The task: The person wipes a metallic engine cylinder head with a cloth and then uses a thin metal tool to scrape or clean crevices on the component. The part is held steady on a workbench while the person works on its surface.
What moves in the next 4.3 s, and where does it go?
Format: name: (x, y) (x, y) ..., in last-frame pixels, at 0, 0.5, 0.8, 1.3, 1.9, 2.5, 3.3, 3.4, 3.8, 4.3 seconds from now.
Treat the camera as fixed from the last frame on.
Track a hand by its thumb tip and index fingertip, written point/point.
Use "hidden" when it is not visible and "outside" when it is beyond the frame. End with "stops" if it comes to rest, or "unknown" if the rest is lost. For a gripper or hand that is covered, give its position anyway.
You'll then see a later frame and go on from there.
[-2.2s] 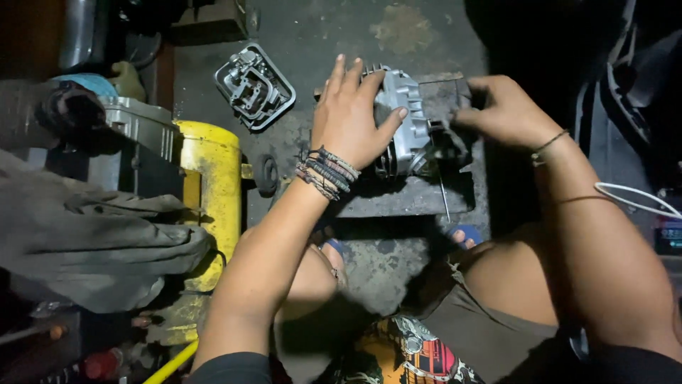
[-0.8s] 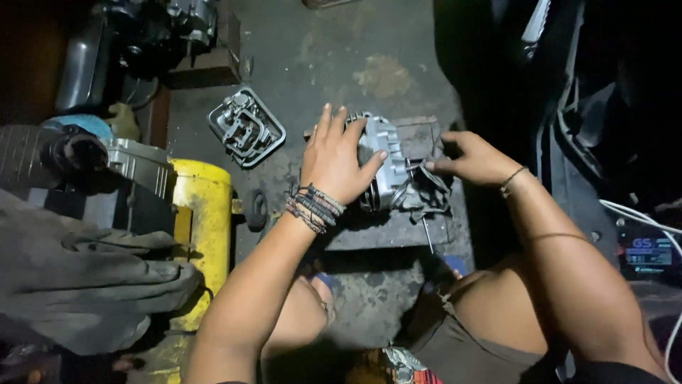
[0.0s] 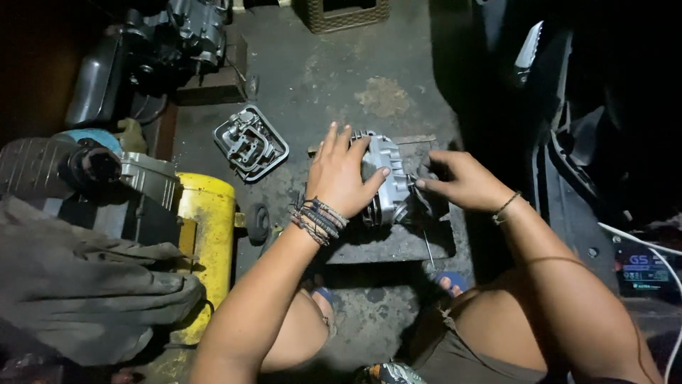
small dirty grey cloth: (430, 190) (416, 188) (422, 184) (428, 202) (412, 181) (415, 188) (410, 200) (415, 195) (412, 191) (422, 201)
right hand: (417, 185)/(418, 170) (413, 200)/(403, 186) (417, 194)/(410, 182) (432, 202)/(432, 192) (412, 178)/(414, 171) (407, 183)/(410, 185) (411, 188)/(408, 185) (416, 188)/(411, 184) (413, 182)/(408, 181) (426, 187)/(426, 186)

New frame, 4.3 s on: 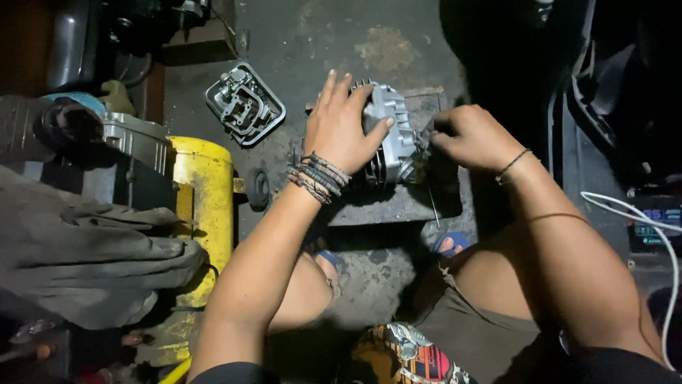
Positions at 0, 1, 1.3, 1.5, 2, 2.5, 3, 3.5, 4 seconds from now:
small dirty grey cloth: (433, 147) (429, 137) (425, 119) (419, 120) (434, 90) (419, 82) stops
thin metal T-handle tool: (433, 201) (433, 201) (433, 201) (433, 201) (433, 201) (432, 189) (436, 175) (458, 123) (548, 71)
right hand: (433, 139)/(433, 138) (440, 144)/(441, 148) (426, 128)/(421, 136) (432, 128)/(431, 135) (426, 96)/(421, 67) (422, 183)/(458, 172) (420, 166)/(439, 167) (453, 126)/(461, 133) (509, 70)/(474, 119)

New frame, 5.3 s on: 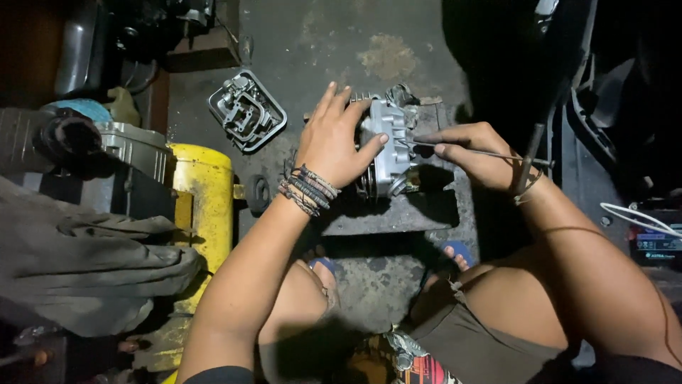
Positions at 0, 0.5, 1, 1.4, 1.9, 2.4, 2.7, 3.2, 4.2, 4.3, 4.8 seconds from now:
thin metal T-handle tool: (488, 154) (492, 150) (495, 145) (495, 145) (495, 150) (494, 151) (487, 180) (490, 175) (482, 178) (486, 178) (487, 173)
left hand: (385, 139)/(367, 103) (385, 140)/(368, 104) (384, 139)/(367, 104) (385, 140)/(368, 103) (389, 141)/(368, 90) (364, 147)/(379, 104) stops
right hand: (438, 148)/(424, 146) (434, 145)/(430, 153) (437, 142)/(430, 150) (441, 139)/(431, 147) (442, 144)/(419, 133) (439, 152)/(428, 148) (427, 169)/(410, 166) (428, 168)/(410, 168) (431, 170)/(414, 171) (428, 168)/(412, 173) (433, 163)/(419, 170)

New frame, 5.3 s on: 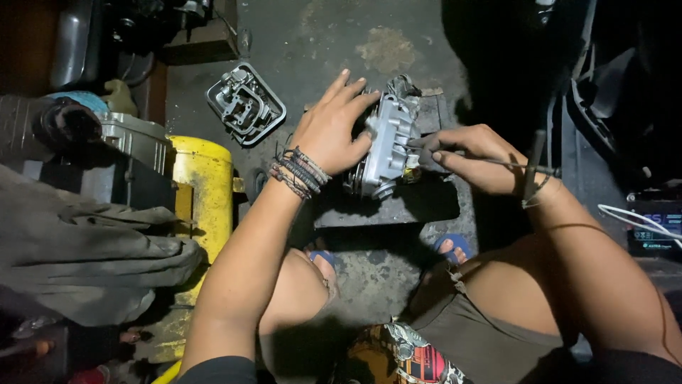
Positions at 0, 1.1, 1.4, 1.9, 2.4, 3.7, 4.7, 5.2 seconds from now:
right hand: (434, 154)/(422, 159) (433, 149)/(419, 153) (431, 156)/(417, 162) (430, 153)/(417, 156) (428, 154)/(414, 154) (429, 155)/(409, 145) stops

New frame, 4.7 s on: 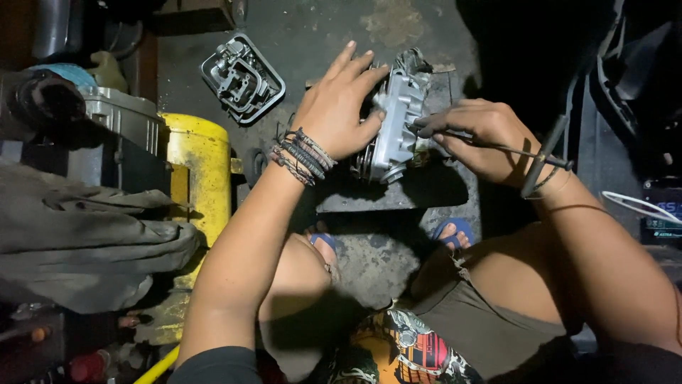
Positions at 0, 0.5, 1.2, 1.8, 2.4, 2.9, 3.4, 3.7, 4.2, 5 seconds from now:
thin metal T-handle tool: (499, 147) (502, 149) (495, 153) (497, 149) (501, 143) (500, 150) (499, 156) (491, 167) (499, 151) (511, 139)
right hand: (440, 134)/(421, 131) (444, 136)/(423, 131) (442, 139)/(419, 132) (434, 138)/(416, 129) (439, 133)/(422, 122) (436, 137)/(420, 129) (431, 145)/(422, 128) (428, 145)/(420, 131) (436, 140)/(424, 125) (439, 139)/(424, 132)

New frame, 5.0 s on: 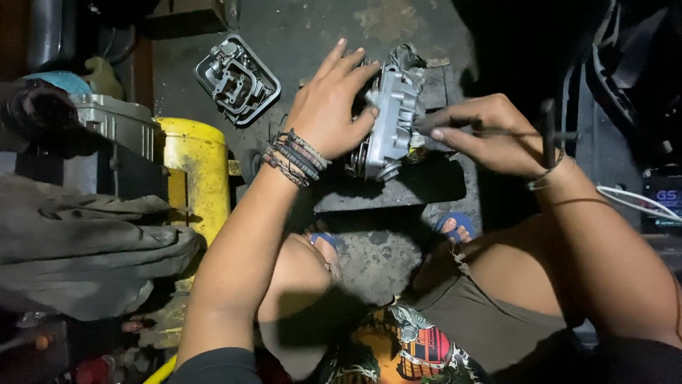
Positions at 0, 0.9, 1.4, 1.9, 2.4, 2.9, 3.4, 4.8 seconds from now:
thin metal T-handle tool: (505, 132) (503, 128) (503, 125) (503, 123) (502, 128) (504, 122) (503, 103) (498, 118)
right hand: (433, 135)/(418, 128) (431, 128)/(419, 126) (433, 128)/(418, 124) (433, 127)/(418, 126) (434, 130)/(419, 125) (435, 127)/(419, 124) (430, 117)/(416, 121) (430, 128)/(420, 131)

